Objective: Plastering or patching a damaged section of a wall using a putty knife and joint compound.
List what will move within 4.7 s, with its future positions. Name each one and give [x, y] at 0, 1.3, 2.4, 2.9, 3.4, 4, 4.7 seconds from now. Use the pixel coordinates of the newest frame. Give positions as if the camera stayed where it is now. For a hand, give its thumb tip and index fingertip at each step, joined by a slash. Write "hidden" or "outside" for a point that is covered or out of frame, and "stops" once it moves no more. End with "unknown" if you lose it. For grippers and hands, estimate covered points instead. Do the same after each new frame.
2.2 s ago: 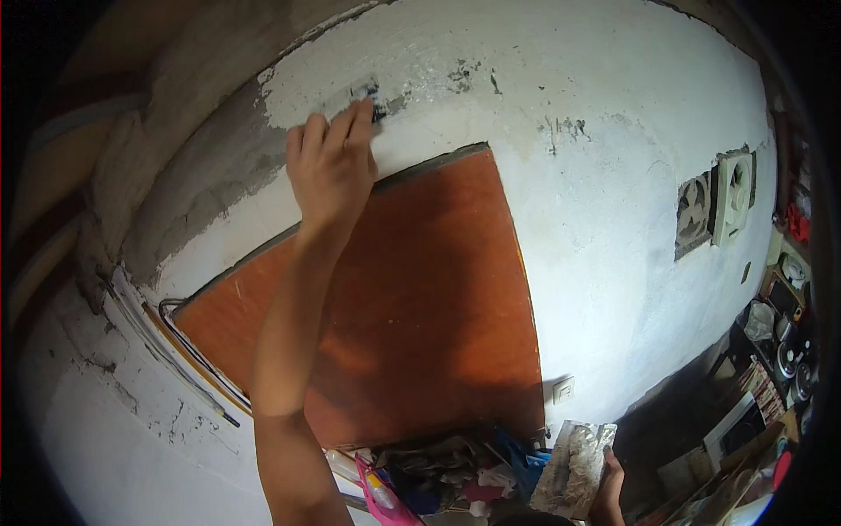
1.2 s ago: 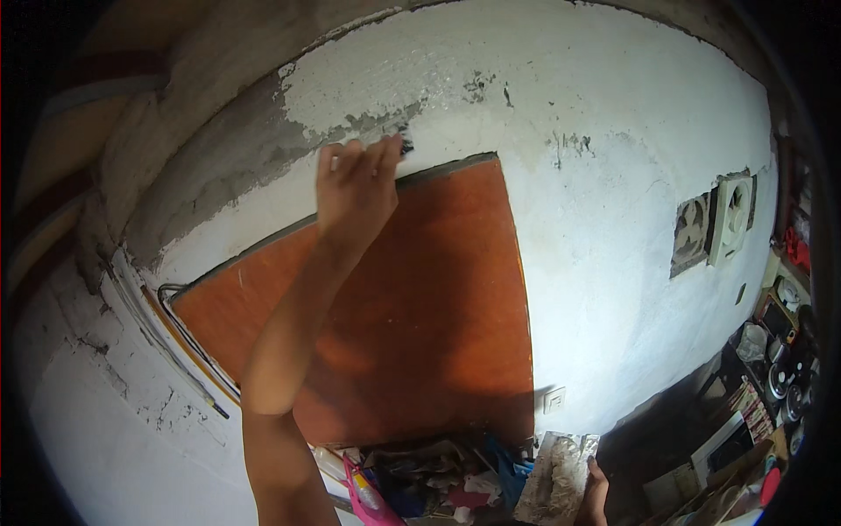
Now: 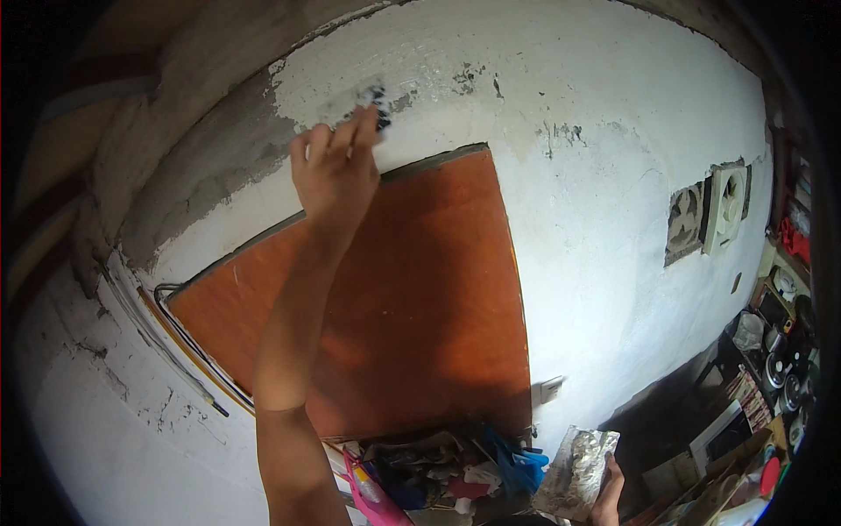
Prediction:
dark blue putty scraper: [357, 114] [381, 127] [493, 389] [488, 443] [509, 476] [523, 489] [524, 479]
rectangular board with joint compound: [576, 473] [571, 474] [566, 474] [564, 468] [560, 482] stops
left hand: [366, 147]/[377, 118] [384, 137]/[398, 118] [479, 388]/[488, 376] [470, 454]/[464, 441] [494, 470]/[499, 465] [513, 482]/[516, 479] [511, 471]/[515, 468]

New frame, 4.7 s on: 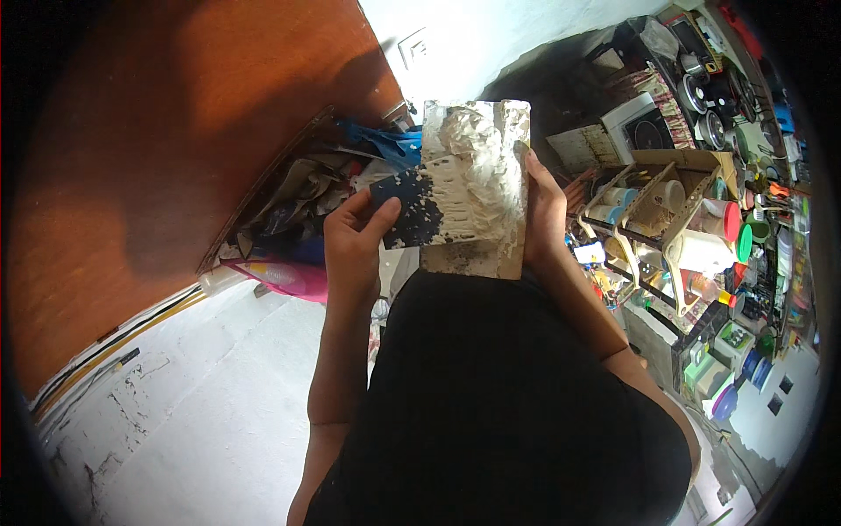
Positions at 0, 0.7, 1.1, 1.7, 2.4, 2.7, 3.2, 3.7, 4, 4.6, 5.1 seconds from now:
dark blue putty scraper: [423, 205] [400, 151] [406, 143] [393, 138] [392, 141] [389, 133] [405, 118] [377, 90] [403, 130] hidden hidden
rectangular board with joint compound: [476, 189] [484, 187] [483, 186] [482, 181] [477, 173] [473, 174] [478, 178] [472, 167] [482, 185] [480, 177] [492, 170]
left hand: [396, 200]/[400, 190] [372, 141]/[376, 142] [380, 136]/[383, 138] [363, 131]/[371, 130] [371, 134]/[374, 139] [358, 125]/[364, 125] [374, 110]/[381, 109] [345, 102]/[354, 101] [371, 147]/[370, 117] unknown
right hand: [531, 148]/[496, 140] [535, 150]/[499, 133] [537, 150]/[499, 134] [537, 145]/[501, 127] [532, 140]/[497, 120] [532, 138]/[493, 116] [533, 139]/[493, 119] [528, 133]/[488, 118] [527, 143]/[485, 136] [529, 137]/[487, 129] [541, 136]/[501, 123]

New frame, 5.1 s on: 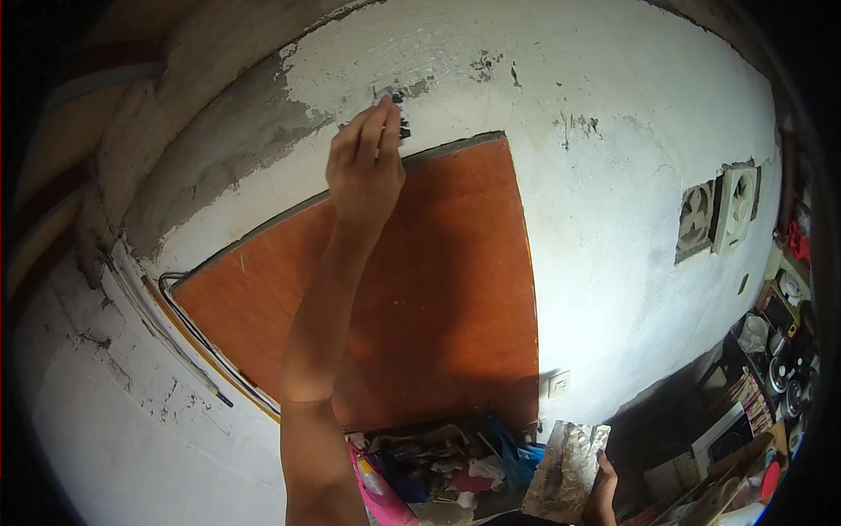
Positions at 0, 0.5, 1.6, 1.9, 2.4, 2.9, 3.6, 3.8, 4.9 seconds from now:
dark blue putty scraper: [381, 116] [391, 114] [401, 121] [393, 112] [408, 100] [401, 88] [384, 79] [395, 75] [393, 99]
left hand: [383, 132]/[396, 109] [398, 133]/[406, 113] [408, 142]/[424, 118] [402, 131]/[417, 108] [424, 120]/[437, 93] [418, 113]/[430, 88] [373, 60]/[372, 51] [395, 61]/[393, 63] [401, 104]/[380, 92]

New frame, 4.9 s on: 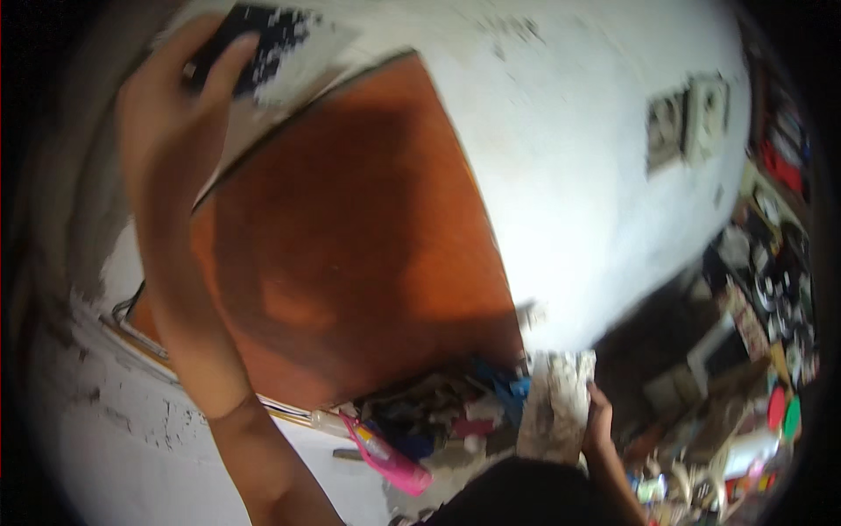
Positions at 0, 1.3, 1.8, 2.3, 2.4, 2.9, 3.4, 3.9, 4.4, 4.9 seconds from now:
dark blue putty scraper: [276, 55] [513, 387] [517, 389] [509, 387] [508, 385] [502, 368] [499, 353] [235, 12] outside outside
rectangular board with joint compound: [556, 406] [576, 405] [578, 408] [575, 406] [576, 405] [572, 407] [573, 393] [564, 381] stops
left hand: [284, 58]/[261, 53] [489, 401]/[487, 405] [495, 406]/[489, 411] [482, 406]/[484, 409] [484, 408]/[484, 409] [482, 383]/[480, 388] [470, 378]/[474, 380] [215, 3]/[195, 1] outside outside
right hand: [590, 383]/[569, 376] [599, 359]/[579, 361] [596, 360]/[572, 365] [597, 361]/[573, 362] [598, 361]/[574, 362] [591, 364]/[564, 367] [596, 350]/[571, 346] [590, 341]/[566, 344] [591, 346]/[567, 352] [588, 349]/[562, 358]

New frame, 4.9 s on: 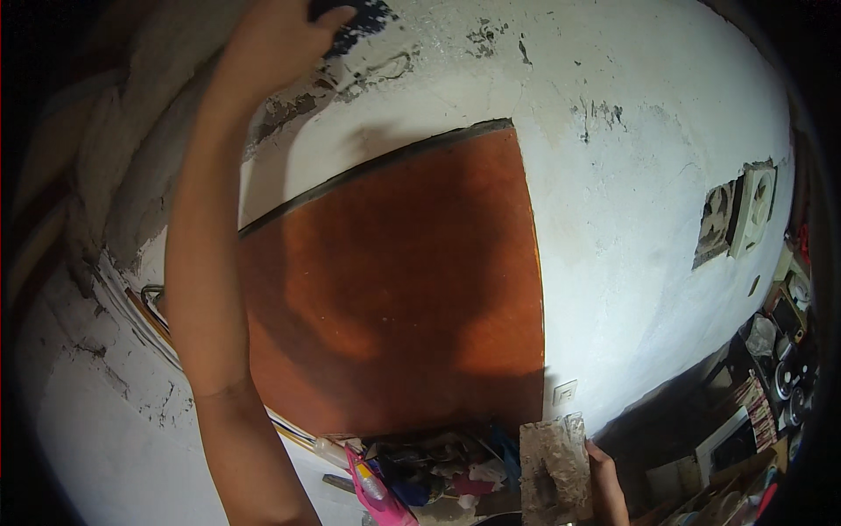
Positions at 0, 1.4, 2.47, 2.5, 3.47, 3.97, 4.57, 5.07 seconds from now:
dark blue putty scraper: [359, 32] [345, 59] [357, 29] [369, 37] [323, 34] [358, 39] [407, 20] outside
left hand: [336, 10]/[328, 3] [322, 39]/[311, 21] [336, 6]/[332, 2] [346, 9]/[342, 4] [307, 17]/[314, 4] [343, 14]/outside outside outside

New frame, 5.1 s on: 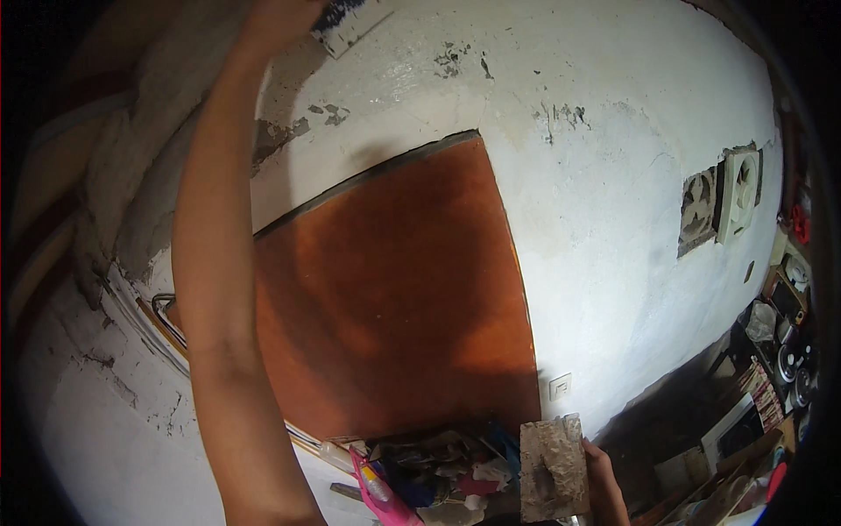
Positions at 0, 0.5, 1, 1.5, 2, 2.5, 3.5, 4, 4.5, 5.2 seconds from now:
dark blue putty scraper: [348, 16] [378, 72] [278, 54] [371, 66] [315, 17] [384, 41] outside [291, 67] [444, 475] [509, 469]
left hand: [353, 7]/[359, 5] [373, 56]/[366, 34] [277, 41]/[286, 36] [363, 58]/[369, 56] [311, 3]/[321, 2] [375, 17]/[373, 0] outside [273, 54]/[263, 50] [431, 453]/[428, 441] [503, 465]/[492, 457]
right hand: [582, 436]/[556, 439] [594, 439]/[571, 440] [593, 435]/[569, 438] [594, 439]/[572, 441] [590, 443]/[566, 443] [591, 442]/[569, 439] [592, 451]/[576, 448] [594, 442]/[574, 439] [596, 447]/[569, 447] [578, 447]/[552, 449]

